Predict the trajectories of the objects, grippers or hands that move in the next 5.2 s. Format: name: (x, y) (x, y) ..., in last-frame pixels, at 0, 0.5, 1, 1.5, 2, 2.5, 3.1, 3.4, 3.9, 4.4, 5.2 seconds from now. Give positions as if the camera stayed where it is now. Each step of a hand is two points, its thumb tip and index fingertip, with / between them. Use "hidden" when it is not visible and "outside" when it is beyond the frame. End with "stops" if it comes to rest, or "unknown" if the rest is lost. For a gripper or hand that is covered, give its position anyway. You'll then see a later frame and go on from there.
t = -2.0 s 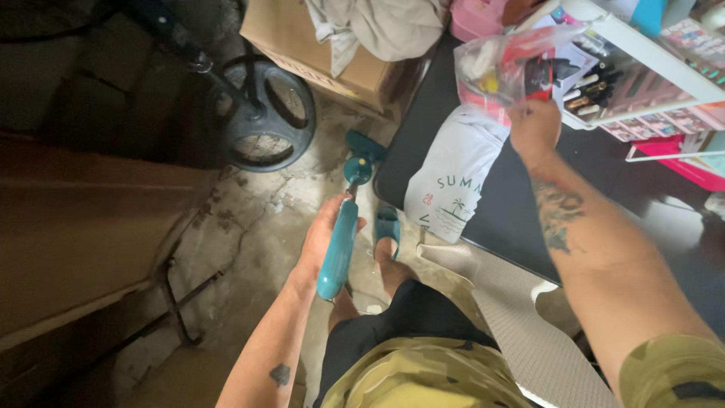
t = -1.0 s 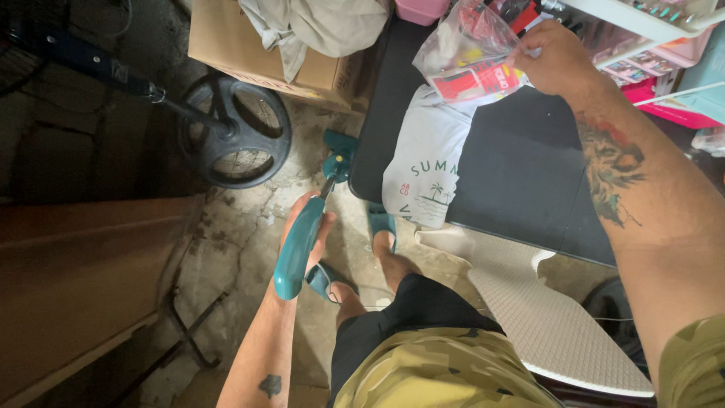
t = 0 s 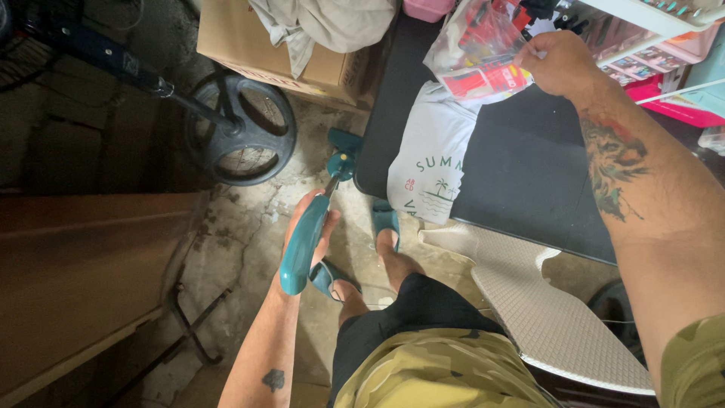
teal stick vacuum cleaner: (339, 171) (340, 168) (344, 166) (350, 174) (383, 195) (384, 190) (380, 247) (386, 255) (385, 243) (379, 286) (357, 284)
clear plastic bag with red packets: (478, 53) (482, 51) (481, 48) (493, 55) stops
white power cord: hidden hidden hidden hidden hidden (346, 264) (312, 310) (314, 324) (337, 328) (345, 349) (284, 341)
left hand: (336, 209)/(325, 193) (339, 207)/(327, 189) (344, 207)/(331, 189) (353, 222)/(340, 203) (379, 250)/(377, 223) (336, 300)/(335, 311) (311, 342)/(315, 355) (320, 350)/(328, 356) (328, 367)/(335, 366) (343, 382)/(348, 365) (290, 388)/(297, 378)
right hand: (517, 60)/(524, 59) (516, 66)/(522, 64) (508, 72)/(513, 69) (500, 89)/(515, 80) (378, 259)/(372, 270) (376, 235)/(375, 243) (367, 295)/(372, 302) (373, 290)/(377, 294) (392, 279)/(394, 283) (395, 341)/(399, 342) (342, 340)/(344, 345)

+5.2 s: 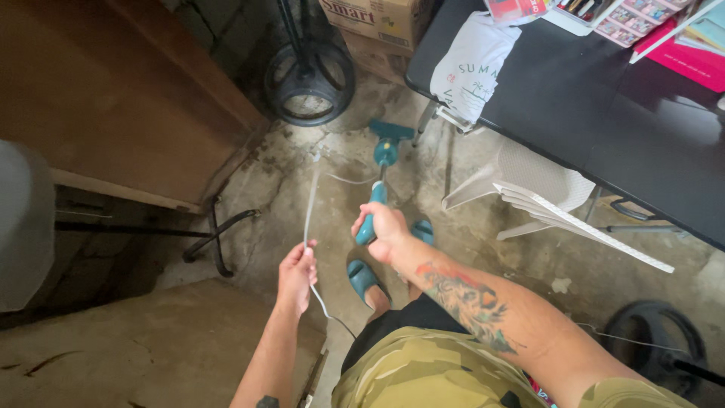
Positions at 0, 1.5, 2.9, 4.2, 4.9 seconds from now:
teal stick vacuum cleaner: (385, 155) (396, 154) (393, 132) (397, 96) (403, 74)
white power cord: (310, 210) (329, 203) (333, 202) (337, 194) (352, 187)
left hand: (311, 250)/(317, 245) (328, 236)/(334, 231) (330, 235)/(336, 231) (348, 223)/(351, 222) (360, 221)/(360, 219)
right hand: (365, 205)/(366, 210) (443, 222)/(443, 222) (421, 221)/(424, 212) (422, 189)/(427, 161) (437, 151)/(435, 129)

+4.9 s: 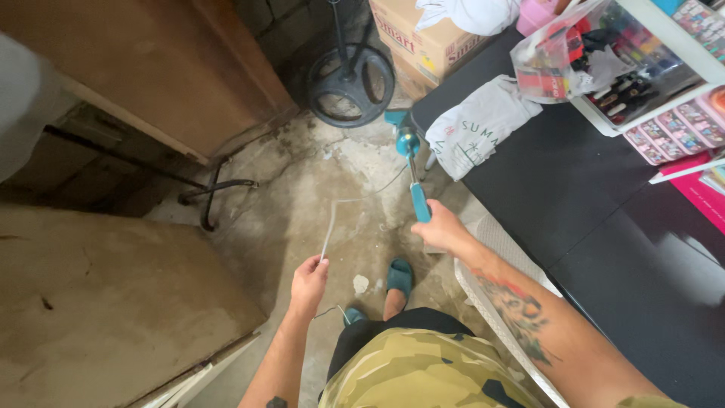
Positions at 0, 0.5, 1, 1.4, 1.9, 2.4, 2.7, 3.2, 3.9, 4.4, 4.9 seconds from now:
teal stick vacuum cleaner: (408, 145) (405, 177) (378, 241) (381, 251) (370, 300) (390, 272) (391, 244) (412, 284) (398, 271) (400, 262) (407, 253)
white power cord: (331, 227) (320, 249) (291, 284) (308, 296) (294, 304) (309, 295) (327, 294) (320, 315) (316, 314) (314, 300) (320, 303)
left hand: (327, 261)/(328, 258) (317, 286)/(318, 282) (302, 325)/(304, 320) (315, 338)/(316, 331) (323, 340)/(322, 332) (337, 327)/(336, 322) (355, 329)/(353, 323) (354, 345)/(351, 339) (351, 347)/(349, 340) (347, 338)/(346, 332) (343, 343)/(343, 336)
right hand: (415, 226)/(423, 203) (405, 253)/(417, 230) (397, 316)/(409, 285) (404, 335)/(407, 309) (437, 371)/(432, 336) (481, 340)/(465, 303) (460, 332)/(450, 293) (491, 355)/(475, 316) (436, 355)/(429, 317) (418, 325)/(411, 294) (414, 326)/(419, 297)

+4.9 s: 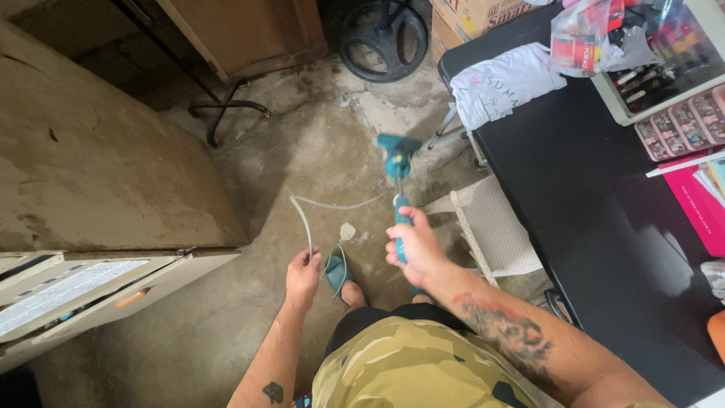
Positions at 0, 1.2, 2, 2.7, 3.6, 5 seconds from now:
teal stick vacuum cleaner: (398, 165) (390, 195) (415, 178) (428, 164) (427, 162) (391, 189)
white power cord: (302, 216) (281, 206) (299, 203) (315, 210) (314, 207) (298, 208)
left hand: (318, 256)/(319, 252) (301, 247)/(302, 243) (303, 249)/(305, 246) (305, 247)/(308, 244) (307, 246)/(309, 243) (317, 250)/(318, 247)
right hand: (391, 232)/(400, 212) (392, 218)/(406, 208) (418, 185)/(422, 185) (410, 165)/(425, 162) (401, 156)/(415, 151) (393, 265)/(396, 247)

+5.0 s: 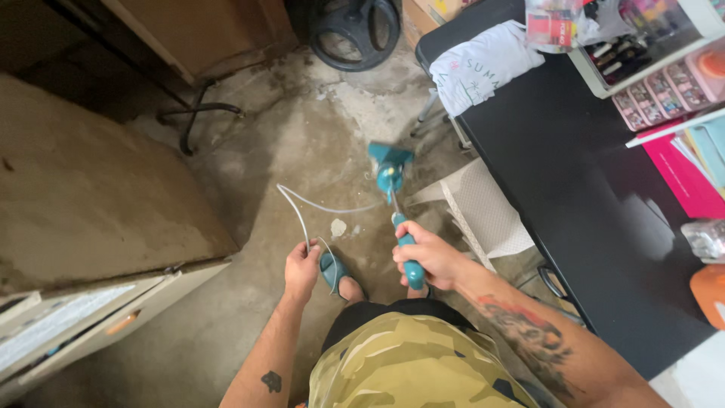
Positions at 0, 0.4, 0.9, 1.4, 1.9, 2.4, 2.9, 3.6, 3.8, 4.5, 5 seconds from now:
teal stick vacuum cleaner: (390, 180) (394, 176) (384, 218) (350, 140) (340, 157) (324, 118) (295, 70) (273, 47) (266, 38) (263, 41) (273, 121)
white power cord: (293, 206) (299, 208) (298, 217) (288, 201) (267, 197) (271, 195) (261, 164) (257, 137) (243, 151) (273, 177) (243, 225)
left hand: (317, 247)/(318, 244) (324, 248)/(324, 244) (328, 253)/(327, 249) (308, 241)/(308, 236) (284, 234)/(284, 230) (288, 232)/(288, 228) (282, 204)/(282, 200) (269, 183)/(268, 181) (259, 191)/(257, 189) (274, 227)/(274, 237) (274, 249)/(275, 244)
right hand: (398, 256)/(400, 238) (398, 251)/(399, 236) (449, 248)/(438, 237) (415, 218)/(406, 191) (444, 209)/(435, 201) (438, 161)/(424, 151) (364, 150)/(357, 141) (347, 119)/(342, 110) (324, 106)/(326, 102) (316, 102)/(320, 100) (358, 142)/(358, 137)

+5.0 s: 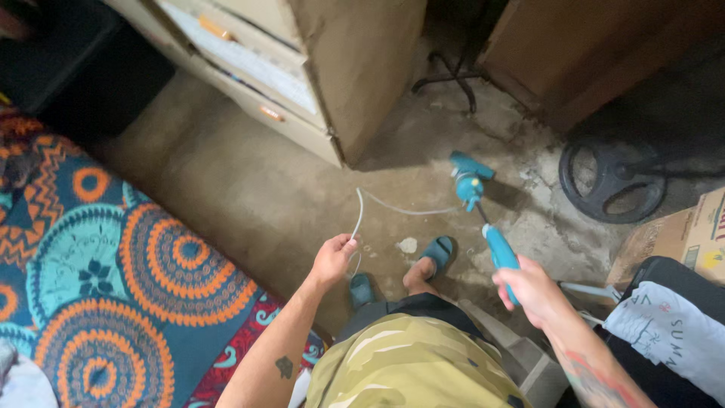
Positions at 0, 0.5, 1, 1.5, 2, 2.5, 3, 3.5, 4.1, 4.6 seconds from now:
teal stick vacuum cleaner: (469, 190) (399, 249) (339, 252) (259, 267) (245, 204) (294, 142) (289, 141) (341, 106) (358, 86) (327, 109)
white power cord: (361, 205) (316, 243) (257, 268) (178, 271) (223, 203) (258, 167) (248, 160) (269, 162) (296, 152) (266, 173)
left hand: (355, 242)/(358, 239) (317, 285)/(323, 281) (252, 310)/(258, 304) (179, 311)/(187, 304) (235, 246)/(242, 239) (265, 208)/(272, 205) (262, 199)/(268, 197) (266, 200)/(274, 197) (268, 197)/(275, 191) (268, 204)/(272, 197)
right hand: (497, 275)/(501, 272) (477, 343)/(473, 331) (378, 327)/(383, 321) (307, 329)/(309, 325) (268, 247)/(272, 250) (309, 194)/(312, 195) (287, 175)/(289, 180) (342, 150)/(343, 153) (361, 147)/(362, 151) (326, 156)/(326, 162)

